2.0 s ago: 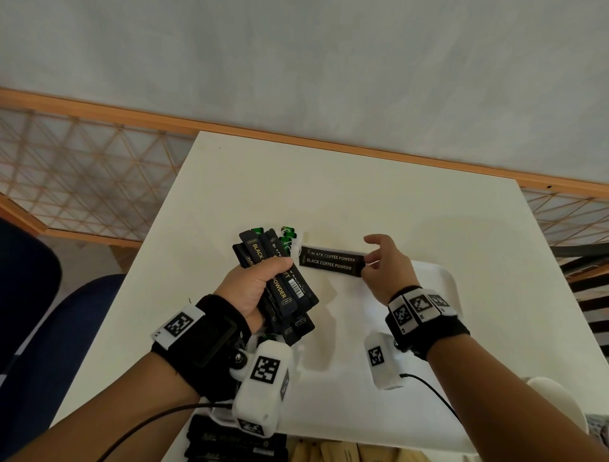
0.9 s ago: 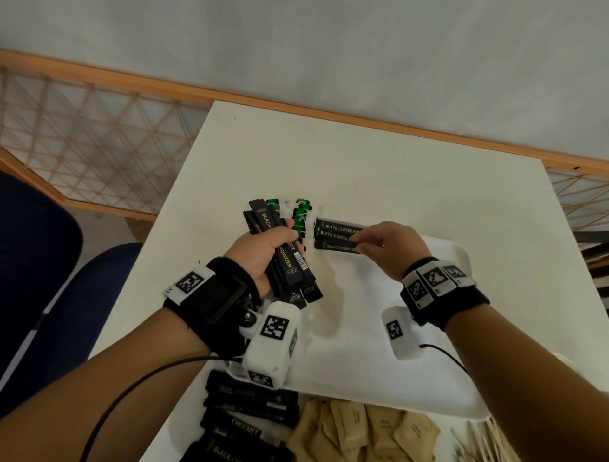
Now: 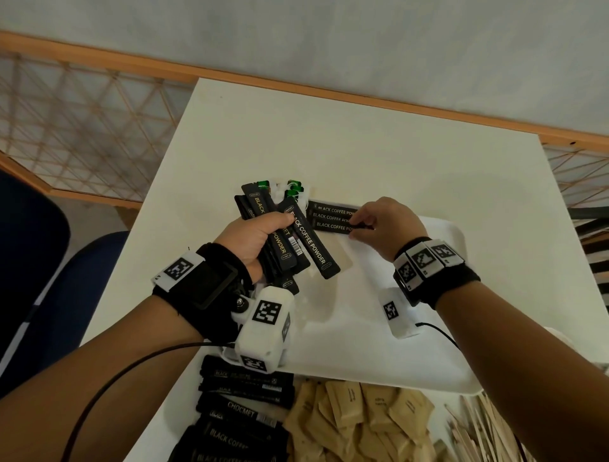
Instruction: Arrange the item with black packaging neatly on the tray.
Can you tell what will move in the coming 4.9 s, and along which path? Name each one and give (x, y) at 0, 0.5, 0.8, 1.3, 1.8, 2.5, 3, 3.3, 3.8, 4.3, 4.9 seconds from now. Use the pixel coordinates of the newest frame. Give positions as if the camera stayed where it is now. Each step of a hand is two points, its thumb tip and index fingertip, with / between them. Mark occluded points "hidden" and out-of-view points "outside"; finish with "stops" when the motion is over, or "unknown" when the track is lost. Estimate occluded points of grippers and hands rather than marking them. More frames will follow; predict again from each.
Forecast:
bunch of black coffee sachets: (277, 237) (278, 239) (277, 239) (272, 237) (283, 241) (285, 241) (275, 243) (268, 242) (266, 241) (278, 245) (255, 243)
black coffee sachet: (309, 239) (317, 235) (338, 225) (331, 233) (335, 238) (335, 238) (335, 238) (335, 238) hidden hidden hidden
black coffee sachet: hidden hidden hidden hidden hidden (306, 227) (321, 225) (336, 234) (332, 244) stops
black coffee sachet: hidden hidden hidden hidden hidden hidden hidden (262, 221) (261, 220) (278, 223) (337, 258)
left hand: (295, 220)/(297, 220) (297, 222)/(301, 223) (296, 218)/(292, 212) (286, 212)/(288, 212) (295, 218)/(297, 213) (306, 211)/(310, 219) (295, 218)/(294, 219) (285, 202)/(281, 220) (284, 202)/(278, 220) (303, 203)/(306, 217) (275, 203)/(268, 222)
right hand: (351, 231)/(352, 223) (333, 208)/(334, 218) (341, 220)/(339, 217) (336, 223)/(330, 223) (383, 228)/(386, 203) (311, 241)/(306, 232) (324, 228)/(313, 216) (348, 231)/(340, 227) (340, 239)/(337, 236) (295, 232)/(292, 233) (359, 253)/(351, 252)

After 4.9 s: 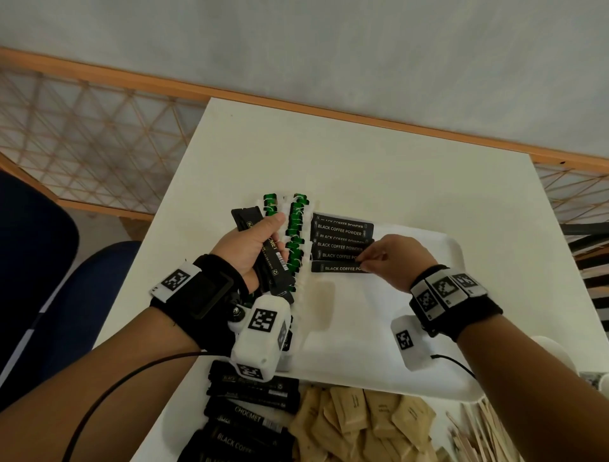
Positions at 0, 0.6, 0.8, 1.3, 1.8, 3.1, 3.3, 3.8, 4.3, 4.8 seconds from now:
bunch of black coffee sachets: (265, 251) (273, 254) (275, 254) (277, 253) (281, 265) (294, 287) (304, 299) (312, 298) (315, 294) (300, 288)
black coffee sachet: hidden hidden hidden hidden (320, 238) (344, 287) (343, 280) stops
left hand: (285, 214)/(278, 232) (293, 217)/(285, 232) (295, 217)/(288, 234) (289, 209)/(287, 226) (309, 224)/(302, 242) (324, 256)/(327, 262) (334, 268)/(336, 276) (341, 268)/(340, 274) (331, 251)/(340, 261) (320, 246)/(327, 251)
right hand: (362, 263)/(355, 262) (379, 258)/(381, 237) (375, 260)/(379, 233) (360, 244)/(362, 225) (333, 248)/(329, 246) (349, 292)/(343, 284) (351, 285)/(346, 274) (383, 265)/(376, 232) (352, 259)/(351, 257) (363, 267)/(350, 259)

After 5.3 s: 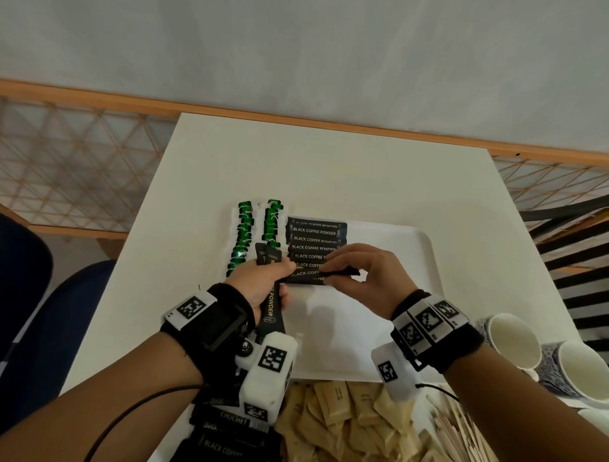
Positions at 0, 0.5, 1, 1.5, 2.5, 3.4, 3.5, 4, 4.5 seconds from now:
bunch of black coffee sachets: (269, 291) (270, 287) (295, 306) (297, 301) (281, 296) (269, 273) (270, 272) (285, 282) (273, 288)
black coffee sachet: (322, 272) (322, 289) (322, 286) (322, 286) hidden hidden hidden hidden hidden
black coffee sachet: hidden hidden hidden hidden (325, 273) (320, 285) (321, 286) (323, 291) (323, 291)
black coffee sachet: hidden hidden hidden hidden hidden (277, 259) (278, 259) (295, 263) (317, 261)
left hand: (296, 263)/(292, 264) (292, 260)/(290, 256) (318, 282)/(320, 281) (315, 276)/(318, 276) (312, 247)/(309, 269) (275, 248)/(281, 236) (277, 249)/(282, 236) (299, 253)/(307, 239) (277, 241)/(298, 246)
right hand: (327, 277)/(322, 266) (342, 283)/(334, 281) (341, 274)/(342, 263) (355, 269)/(354, 238) (324, 274)/(323, 270) (321, 281)/(322, 277) (322, 279)/(323, 274) (314, 272)/(312, 272) (330, 274)/(327, 270)

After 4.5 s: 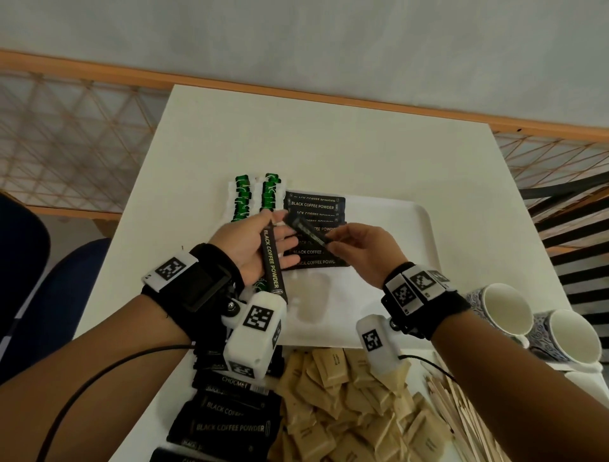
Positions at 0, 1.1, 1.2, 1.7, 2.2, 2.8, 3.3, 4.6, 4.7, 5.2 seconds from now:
pile of black coffee sachets: (230, 404) (230, 404) (230, 404) (230, 404) (230, 404) (230, 404) (230, 404) (234, 392) (234, 391) (224, 380)
black coffee sachet: (315, 233) (325, 265) (321, 276) (317, 280) stops
left hand: (274, 212)/(296, 218) (294, 244)/(302, 233) (299, 246)/(306, 237) (313, 277)/(320, 261) (308, 267)/(317, 254) (303, 274)/(314, 256) (268, 358)/(268, 356) outside/(222, 353) (227, 455)/(225, 355) (223, 416)/(217, 386)
right hand: (328, 246)/(325, 242) (345, 263)/(338, 262) (342, 270)/(334, 269) (364, 255)/(361, 231) (356, 247)/(355, 221) (359, 241)/(362, 216) (306, 375)/(295, 372) outside/(232, 359) outside/(231, 365) (229, 408)/(224, 382)

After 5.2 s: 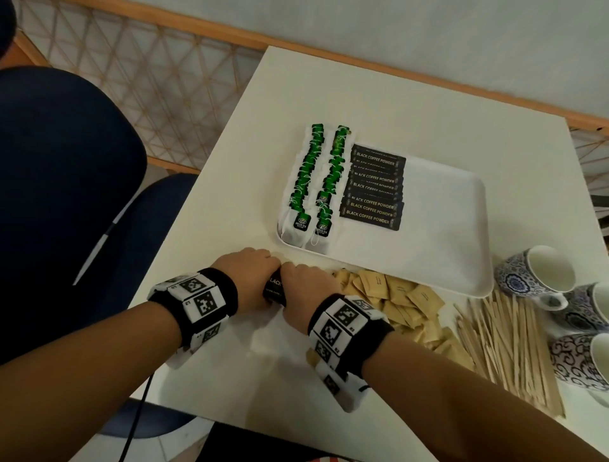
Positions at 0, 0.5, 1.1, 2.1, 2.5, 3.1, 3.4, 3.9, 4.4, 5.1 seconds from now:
pile of black coffee sachets: (276, 286) (287, 244) (362, 193) (334, 188) (321, 189) (316, 185) (318, 186) (322, 186) (336, 194) (323, 192)
black coffee sachet: hidden hidden hidden (381, 163) (384, 178) (378, 206) (369, 219) (370, 217) (376, 215) (376, 215)
black coffee sachet: hidden hidden hidden hidden hidden hidden hidden hidden (366, 172) (375, 204)
left hand: (280, 298)/(277, 278) (292, 259)/(296, 211) (403, 168)/(391, 179) (364, 149)/(360, 163) (353, 175)/(355, 163) (350, 163)/(345, 162) (350, 157)/(344, 163) (354, 160)/(349, 167) (376, 156)/(366, 176) (354, 163)/(347, 173)
right hand: (286, 293)/(284, 274) (301, 266)/(294, 250) (356, 207)/(347, 205) (393, 190)/(389, 172) (384, 193)/(385, 170) (397, 209)/(392, 203) (379, 218)/(376, 217) (377, 218)/(382, 216) (365, 191)/(366, 187) (390, 208)/(383, 205)

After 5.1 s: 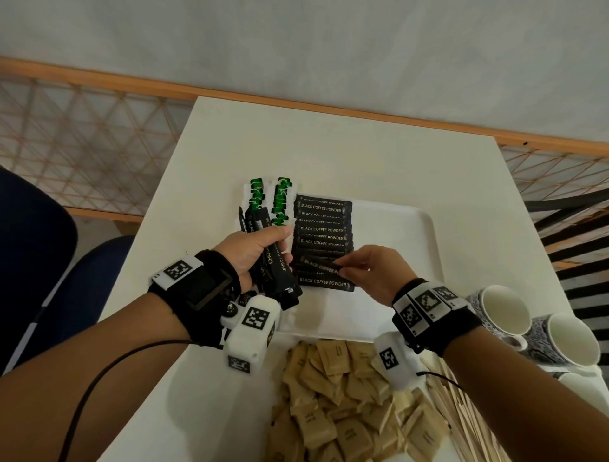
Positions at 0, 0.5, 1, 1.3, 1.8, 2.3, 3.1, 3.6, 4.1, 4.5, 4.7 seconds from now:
pile of black coffee sachets: (269, 256) (266, 259) (276, 266) (264, 260) (264, 259) (270, 259) (272, 267) (264, 261) (272, 261) (288, 268) (280, 269)
black coffee sachet: (324, 267) (322, 290) (322, 291) hidden hidden hidden hidden hidden hidden hidden hidden
black coffee sachet: hidden hidden (315, 263) (322, 285) (318, 295) (326, 300) (326, 300) hidden hidden hidden hidden
black coffee sachet: hidden hidden hidden hidden hidden (303, 277) (326, 262) (319, 303) (320, 301) (326, 301) (326, 301)
black coffee sachet: hidden hidden hidden hidden hidden hidden hidden hidden hidden (299, 267) (314, 265)
left hand: (293, 231)/(287, 244) (294, 236)/(291, 241) (301, 246)/(298, 250) (285, 237)/(282, 238) (285, 236)/(283, 233) (295, 243)/(292, 240) (295, 257)/(293, 246) (286, 248)/(282, 237) (294, 237)/(294, 242) (314, 241)/(324, 244) (312, 245)/(314, 254)
right hand: (340, 269)/(332, 267) (330, 284)/(331, 283) (316, 253)/(312, 260) (332, 284)/(328, 282) (320, 288)/(320, 287) (317, 261)/(316, 271) (331, 264)/(326, 258) (324, 302)/(324, 298) (322, 291)/(320, 280) (299, 277)/(294, 270) (315, 271)/(313, 268)

